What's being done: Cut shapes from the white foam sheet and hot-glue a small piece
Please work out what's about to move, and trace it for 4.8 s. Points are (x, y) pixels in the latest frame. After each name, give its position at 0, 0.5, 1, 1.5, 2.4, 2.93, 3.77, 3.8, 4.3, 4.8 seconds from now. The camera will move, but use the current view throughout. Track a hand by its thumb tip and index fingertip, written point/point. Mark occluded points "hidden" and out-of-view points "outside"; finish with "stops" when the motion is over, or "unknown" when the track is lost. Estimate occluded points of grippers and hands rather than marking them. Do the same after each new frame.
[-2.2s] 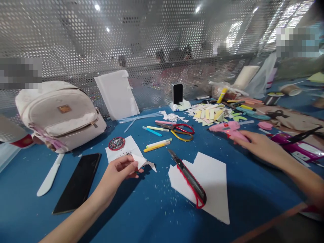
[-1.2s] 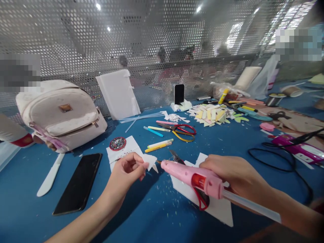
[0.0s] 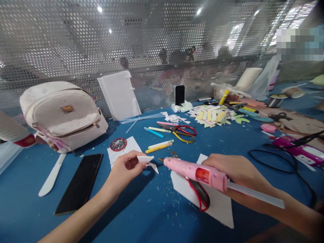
pink hot glue gun: (198, 174) (196, 171) (185, 174) (182, 175) (181, 176) (180, 175) (200, 158) (200, 159) (192, 168) (190, 168)
left hand: (149, 163)/(149, 160) (149, 160)/(140, 163) (152, 166)/(147, 169) (153, 168)/(147, 170) (152, 170)/(147, 173) (152, 170)/(146, 173) (133, 162)/(139, 162) (132, 163)/(139, 163) (134, 170)/(139, 170) (134, 170)/(139, 170)
right hand: (210, 184)/(202, 175) (207, 179)/(201, 173) (198, 180)/(192, 173) (195, 179)/(191, 173) (195, 175)/(191, 172) (194, 177)/(191, 173) (202, 172)/(199, 173) (202, 173)/(198, 175) (199, 181)/(203, 185) unknown

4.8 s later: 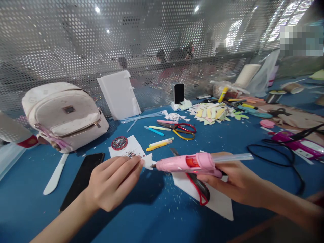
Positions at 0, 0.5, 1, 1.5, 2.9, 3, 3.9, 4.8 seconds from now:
pink hot glue gun: (190, 163) (187, 163) (207, 152) (191, 165) (196, 153) (193, 155) (192, 160) (199, 149)
small white foam triangle: (148, 161) (147, 162) (146, 152) (150, 157) (148, 154) (149, 154) (148, 154) (143, 150)
left hand: (136, 166)/(141, 166) (135, 170)/(142, 168) (138, 153)/(141, 155) (147, 157)/(144, 163) (134, 160)/(145, 157) (134, 161)/(144, 157) (140, 166)/(146, 163) (138, 152)/(136, 156)

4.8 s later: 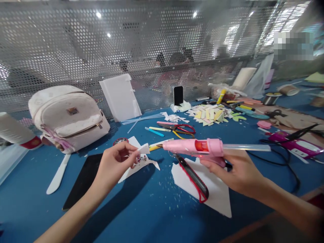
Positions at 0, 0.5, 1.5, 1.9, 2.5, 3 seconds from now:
pink hot glue gun: (197, 148) (184, 156) (179, 160) (196, 154) (200, 126) (226, 120)
small white foam triangle: (144, 149) (147, 155) (147, 154) (145, 159) (131, 194) hidden
left hand: (140, 151)/(137, 155) (146, 154)/(139, 160) (146, 157)/(140, 161) (143, 159)/(139, 162) (135, 199)/(130, 188) (145, 196)/(152, 198)
right hand: (201, 160)/(200, 161) (192, 164)/(194, 167) (190, 167)/(192, 167) (202, 162)/(204, 166) (201, 133)/(203, 141) (224, 127)/(227, 136)

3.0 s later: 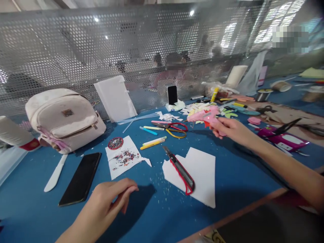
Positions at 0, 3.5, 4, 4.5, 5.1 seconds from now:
pink hot glue gun: (208, 117) (218, 131) stops
red and black utility knife: (180, 170) (180, 170) (180, 170) (180, 170) (199, 138)
large white foam sheet: (196, 173) (196, 173) (196, 173) (197, 181) (184, 188)
left hand: (132, 189)/(139, 191) (152, 208)/(166, 203) (171, 189)/(170, 167) (171, 186)/(170, 165) (159, 196)/(157, 172)

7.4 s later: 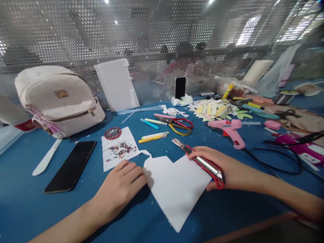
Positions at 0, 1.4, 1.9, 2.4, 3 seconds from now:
red and black utility knife: (204, 163) (197, 159) (197, 166) (200, 194) (212, 170)
large white foam sheet: (176, 186) (163, 187) (169, 192) (157, 177) (153, 172)
left hand: (142, 179)/(144, 183) outside/(175, 210) (144, 222)/(175, 216) (162, 227)/(172, 211) (168, 236)/(177, 202)
right hand: (205, 191)/(188, 158) (185, 167)/(183, 155) (187, 174)/(183, 163) (197, 211)/(182, 185) (194, 167)/(183, 161)

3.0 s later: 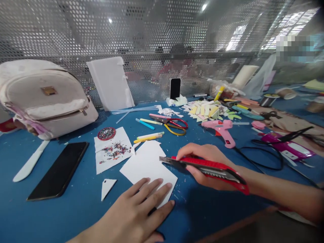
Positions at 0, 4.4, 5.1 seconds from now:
red and black utility knife: (208, 169) (172, 143) (175, 142)
left hand: (165, 237)/(172, 203) (149, 211)/(159, 206) (147, 206)/(161, 196)
right hand: (189, 166)/(179, 161) (166, 146)/(169, 140) (166, 153)/(168, 149)

